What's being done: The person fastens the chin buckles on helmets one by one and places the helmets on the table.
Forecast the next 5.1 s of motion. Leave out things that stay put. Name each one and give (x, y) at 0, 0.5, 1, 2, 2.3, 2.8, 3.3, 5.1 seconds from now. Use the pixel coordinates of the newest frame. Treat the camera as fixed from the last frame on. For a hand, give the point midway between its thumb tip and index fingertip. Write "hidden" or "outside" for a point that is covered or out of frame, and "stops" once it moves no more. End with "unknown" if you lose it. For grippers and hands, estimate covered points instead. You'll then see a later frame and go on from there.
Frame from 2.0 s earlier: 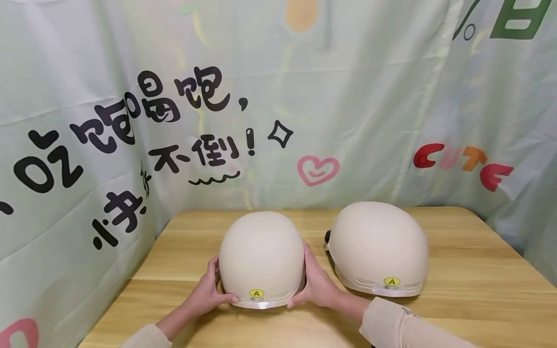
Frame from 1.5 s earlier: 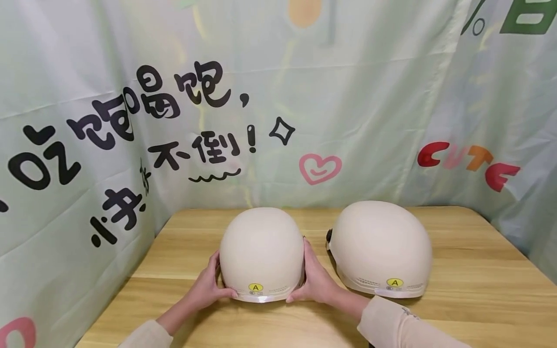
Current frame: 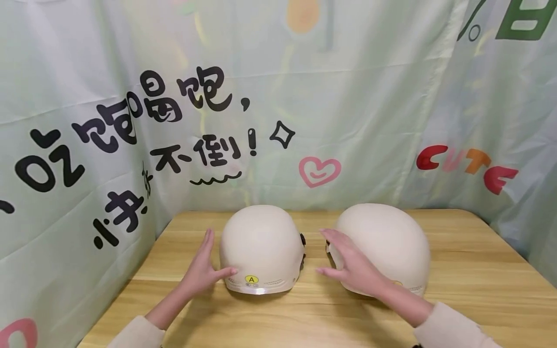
cream helmet: (380, 250) (380, 250) (380, 250) (380, 250) (381, 250) (381, 251) (381, 241) (383, 220)
left hand: (228, 250) (256, 235) (300, 226) (358, 272) (357, 268) (354, 269) (354, 257) (351, 219)
right hand: (324, 251) (376, 244) (409, 242) (439, 268) (433, 269) (430, 269) (432, 260) (433, 221)

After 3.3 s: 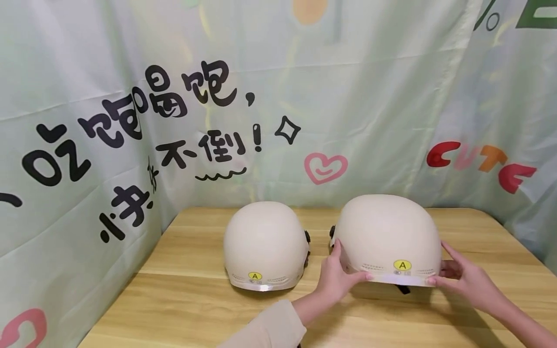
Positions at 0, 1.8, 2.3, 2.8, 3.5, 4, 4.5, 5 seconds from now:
cream helmet: (387, 241) (390, 220) (390, 224) (385, 223) (378, 238) (375, 237) (370, 238) (375, 238)
left hand: (359, 256) (357, 218) (356, 217) (350, 220) (338, 214) (337, 217) (328, 226) (330, 229)
right hand: (441, 261) (443, 221) (445, 220) (444, 216) (432, 225) (421, 226) (413, 229) (422, 232)

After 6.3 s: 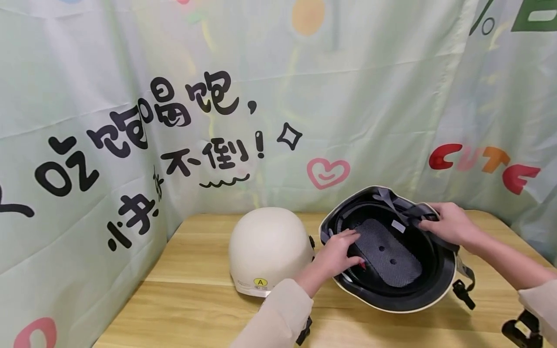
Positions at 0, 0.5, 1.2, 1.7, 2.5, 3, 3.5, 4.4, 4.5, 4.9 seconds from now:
cream helmet: (390, 249) (391, 252) (389, 256) (394, 253) (387, 245) (383, 244) (378, 242) stops
left hand: (367, 248) (368, 263) (367, 269) (371, 249) (358, 220) (356, 221) (357, 222) (347, 219) stops
right hand: (425, 221) (420, 213) (415, 213) (433, 221) (432, 241) (426, 238) (424, 234) (464, 296) (459, 304) (451, 320)

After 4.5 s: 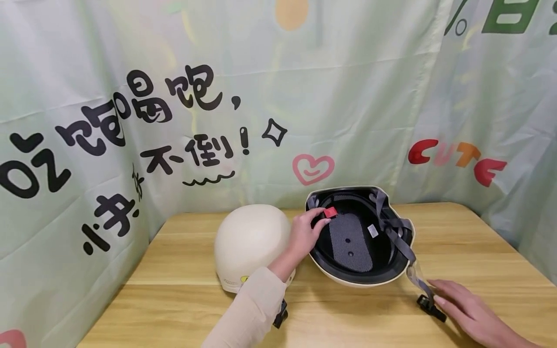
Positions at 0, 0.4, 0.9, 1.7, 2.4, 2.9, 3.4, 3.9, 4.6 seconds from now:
right hand: (438, 292) (430, 307) (429, 307) (449, 288) (449, 251) (432, 229) (401, 217) (378, 216) (358, 222)

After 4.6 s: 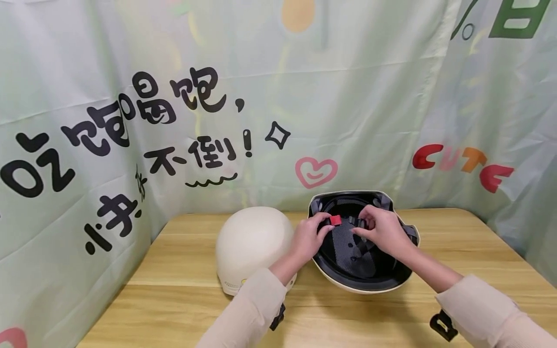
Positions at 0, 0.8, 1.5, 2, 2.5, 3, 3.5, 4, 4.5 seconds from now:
left hand: (337, 221) (337, 218) (341, 223) (343, 226) (342, 228) (342, 231) (342, 218) (321, 205) (305, 200)
right hand: (361, 227) (356, 224) (354, 225) (356, 229) (352, 231) (351, 234) (360, 222) (384, 213) (405, 202)

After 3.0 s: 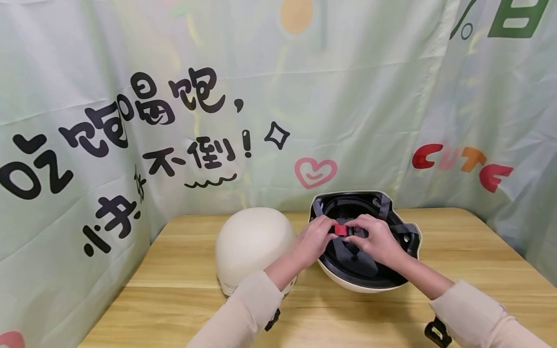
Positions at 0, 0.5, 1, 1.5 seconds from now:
left hand: (342, 231) (342, 218) (321, 205) (305, 200)
right hand: (351, 234) (360, 222) (384, 213) (404, 202)

